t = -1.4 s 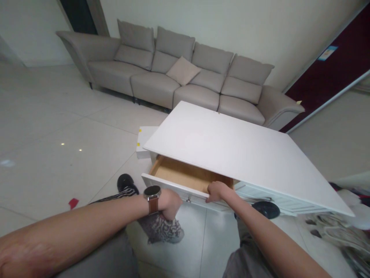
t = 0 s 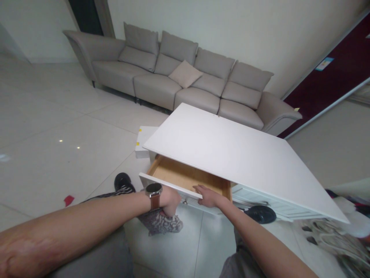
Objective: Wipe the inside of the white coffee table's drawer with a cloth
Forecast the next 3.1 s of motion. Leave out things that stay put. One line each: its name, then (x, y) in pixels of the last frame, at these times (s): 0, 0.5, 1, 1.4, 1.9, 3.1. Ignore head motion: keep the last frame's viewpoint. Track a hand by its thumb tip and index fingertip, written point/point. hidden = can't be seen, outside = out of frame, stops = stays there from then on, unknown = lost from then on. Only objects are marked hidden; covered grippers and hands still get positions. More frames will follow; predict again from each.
purple patterned cloth: (162, 222) (162, 224) (162, 223) (162, 223) (174, 205) (254, 209)
left hand: (163, 215)/(166, 215) (162, 216)/(165, 215) (162, 215)/(166, 215) (162, 215)/(165, 216) (175, 189)/(185, 186) (172, 190)/(172, 189)

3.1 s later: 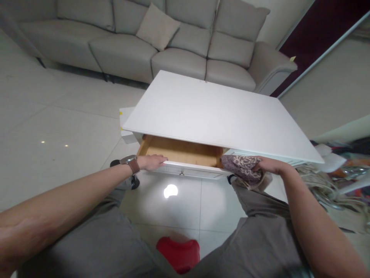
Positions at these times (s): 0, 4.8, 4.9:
purple patterned cloth: (244, 168) (151, 151) (157, 151)
left hand: (166, 165)/(166, 165) (133, 160)/(132, 159) (135, 160)/(134, 159)
right hand: (255, 168)/(248, 164) (134, 164)/(133, 157) (142, 166)/(141, 158)

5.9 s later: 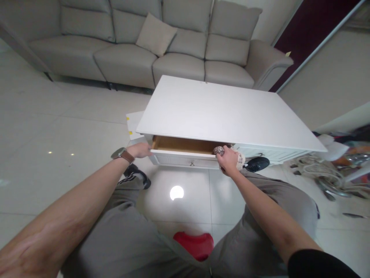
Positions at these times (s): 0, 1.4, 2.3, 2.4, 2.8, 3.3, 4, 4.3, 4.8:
purple patterned cloth: (230, 157) (224, 172) (176, 171) (162, 171) (169, 175) (221, 167) (205, 160) (197, 155) (170, 155)
wooden drawer with white front: (192, 151) (192, 161) (190, 160) stops
left hand: (154, 153)/(151, 153) (151, 181)/(153, 177) (147, 179)/(135, 182) (146, 181)/(136, 182) (144, 188)/(140, 183) (144, 187)/(140, 184) (147, 191)/(148, 184) stops
right hand: (219, 153)/(222, 151) (229, 173)/(224, 173) (183, 176)/(179, 180) (169, 177)/(164, 181) (181, 182)/(176, 183) (234, 163)/(227, 163) (199, 174)/(198, 157) (191, 164)/(190, 151) (162, 168)/(160, 157)

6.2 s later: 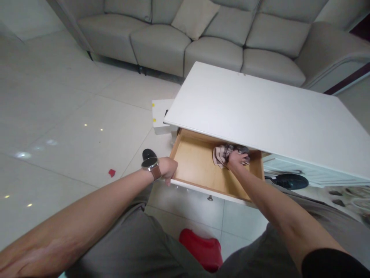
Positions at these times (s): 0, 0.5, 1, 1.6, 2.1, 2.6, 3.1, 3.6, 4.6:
purple patterned cloth: (230, 155) (189, 141) (240, 156) (236, 162) stops
left hand: (169, 194)/(171, 181) (165, 189)/(170, 179) (167, 186)/(172, 177) (166, 191)/(170, 180) (165, 190)/(170, 180) (168, 194)/(169, 181) stops
right hand: (225, 152)/(232, 147) (187, 140)/(197, 135) (241, 149)/(255, 151) (229, 162)/(231, 157) stops

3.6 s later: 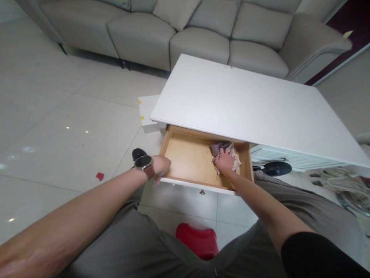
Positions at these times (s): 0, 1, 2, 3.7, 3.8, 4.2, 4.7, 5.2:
purple patterned cloth: (225, 157) (225, 157) (225, 157) (162, 161) (168, 143) (171, 144) (176, 161) (181, 147)
left hand: (158, 192)/(161, 178) (160, 192)/(161, 179) (164, 184)/(168, 179) unknown
right hand: (218, 156)/(221, 152) (218, 156)/(221, 152) (218, 156)/(221, 152) (167, 171)/(156, 164) (171, 151)/(163, 141) (170, 151)/(165, 138) (176, 168)/(165, 166) (179, 153)/(170, 149)

